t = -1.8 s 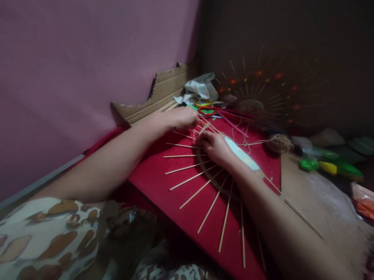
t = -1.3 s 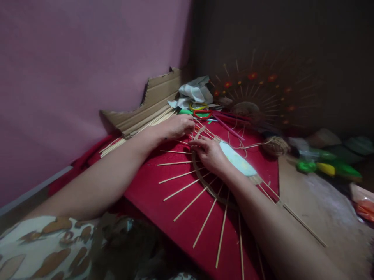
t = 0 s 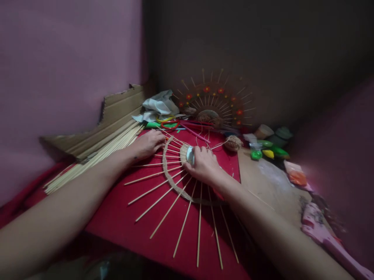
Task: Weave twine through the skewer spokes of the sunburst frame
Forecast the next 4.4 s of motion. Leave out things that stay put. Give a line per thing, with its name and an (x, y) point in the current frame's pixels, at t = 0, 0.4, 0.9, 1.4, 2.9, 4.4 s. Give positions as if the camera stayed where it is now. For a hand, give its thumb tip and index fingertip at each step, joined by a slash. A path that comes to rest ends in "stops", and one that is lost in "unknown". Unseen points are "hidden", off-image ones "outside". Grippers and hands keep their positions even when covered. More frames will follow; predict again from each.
sunburst frame of skewers with pale half-circle hub: (196, 171) (189, 176) (192, 167) (204, 176) (211, 179) (212, 179)
length of jute twine: (169, 138) (166, 137) hidden hidden (152, 177) (174, 144)
left hand: (166, 144)/(162, 147) (162, 144)/(159, 146) (161, 149)/(157, 152) (171, 163)/(166, 165) (141, 171)/(138, 174) (164, 148)/(160, 151)
right hand: (185, 163)/(193, 154) (185, 153)/(195, 148) (182, 145)/(188, 144) (194, 152)/(195, 154) (168, 168)/(167, 164) (172, 165)/(169, 167)

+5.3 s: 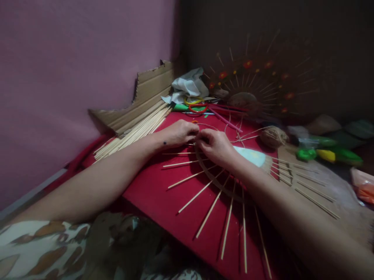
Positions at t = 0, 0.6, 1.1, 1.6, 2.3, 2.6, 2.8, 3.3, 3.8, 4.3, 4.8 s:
sunburst frame of skewers with pale half-circle hub: (241, 168) (241, 171) (241, 171) (241, 171) (243, 170) (242, 170) (244, 169) (246, 170) (247, 171) stops
length of jute twine: (202, 125) (180, 142) (173, 147) (179, 140) (196, 127) (194, 127) (193, 132) (187, 134) (184, 130) (198, 135) (195, 135)
left hand: (197, 138)/(195, 141) (173, 138)/(170, 139) (162, 141)/(160, 143) (172, 132)/(169, 134) (192, 127)/(192, 128) (190, 130)/(189, 131) (189, 136)/(186, 135) (178, 142)/(173, 143) (169, 138)/(166, 139) (197, 132)/(195, 134) (180, 108)/(185, 105)
right hand: (200, 141)/(195, 143) (191, 146)/(189, 146) (193, 144)/(194, 146) (192, 144)/(193, 146) (198, 140)/(196, 140) (194, 140)/(191, 140) (193, 140)/(191, 139) (194, 140)/(190, 140) (199, 139)/(197, 141) (199, 142)/(196, 142) (200, 135)/(197, 140)

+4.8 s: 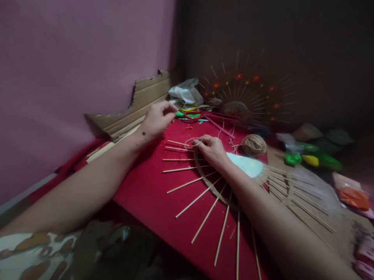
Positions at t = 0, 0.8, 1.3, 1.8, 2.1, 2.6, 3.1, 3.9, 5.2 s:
length of jute twine: (190, 141) (201, 133) (219, 139) (246, 123) (271, 108) (218, 147) (201, 150) (196, 158) (142, 208)
left hand: (175, 115)/(180, 112) (196, 138)/(191, 136) (197, 146)/(194, 149) (197, 147)/(192, 149) (197, 147)/(192, 149) (197, 148)/(193, 150) (197, 149)/(196, 150) (187, 153)/(193, 148) (190, 164)/(191, 164)
right hand: (194, 140)/(191, 145) (206, 128)/(196, 138) (232, 112)/(225, 115) unknown

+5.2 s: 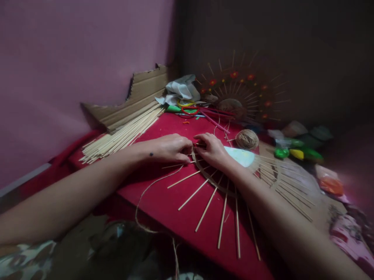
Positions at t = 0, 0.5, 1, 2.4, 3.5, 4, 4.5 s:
sunburst frame of skewers with pale half-circle hub: (235, 168) (235, 169) (234, 170) (237, 168) (240, 166) (241, 166) (244, 164)
length of jute twine: (140, 198) (137, 190) hidden hidden (195, 154) (192, 147) (200, 153)
left hand: (188, 156)/(189, 157) (180, 151)/(183, 148) unknown
right hand: (197, 147)/(193, 139) (197, 145)/(191, 139) (197, 144)/(193, 145) (200, 141)/(196, 142) (204, 146)/(198, 141) (205, 144)/(200, 138) (210, 141)/(202, 131)

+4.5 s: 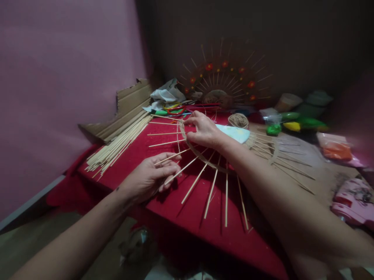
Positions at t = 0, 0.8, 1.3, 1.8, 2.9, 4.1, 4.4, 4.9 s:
sunburst frame of skewers with pale half-circle hub: (228, 148) (228, 149) (226, 150) (228, 153) (228, 155) (224, 154) stops
length of jute twine: (178, 145) (178, 145) (192, 150) hidden (211, 200) (207, 214) (213, 214) (212, 212)
left hand: (179, 168)/(179, 158) (172, 175)/(180, 165) (207, 178)/(212, 176) unknown
right hand: (189, 133)/(182, 126) (187, 133)/(185, 128) (193, 136)/(185, 133) (193, 141)/(188, 141) (188, 140)/(188, 137) (199, 170)/(206, 177) (208, 169)/(212, 176) (210, 172)/(212, 177)

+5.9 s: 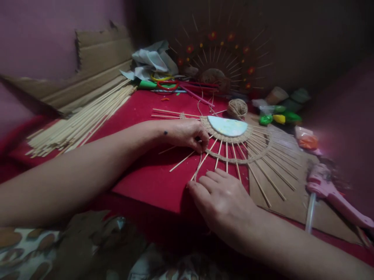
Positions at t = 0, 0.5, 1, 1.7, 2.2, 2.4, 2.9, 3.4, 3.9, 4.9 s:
length of jute twine: (199, 165) (191, 171) (192, 169) (201, 200) (188, 199) (191, 201) (193, 187) (210, 192) (208, 185) (231, 173)
left hand: (201, 153)/(203, 156) (200, 154)/(201, 155) (199, 156)/(200, 156) (199, 155)/(200, 154) (200, 156)/(202, 156) (201, 156)/(202, 157) (201, 156)/(201, 156) (199, 155)/(199, 154) (202, 152)/(205, 150) (211, 155)/(203, 149)
right hand: (196, 190)/(194, 196) (186, 216)/(173, 194) (198, 222)/(184, 205) (196, 179)/(196, 181) (194, 187)/(187, 185) (193, 186)/(184, 186) (199, 201)/(189, 200) (217, 179)/(216, 187) (237, 164)/(238, 172) (245, 188)/(240, 184)

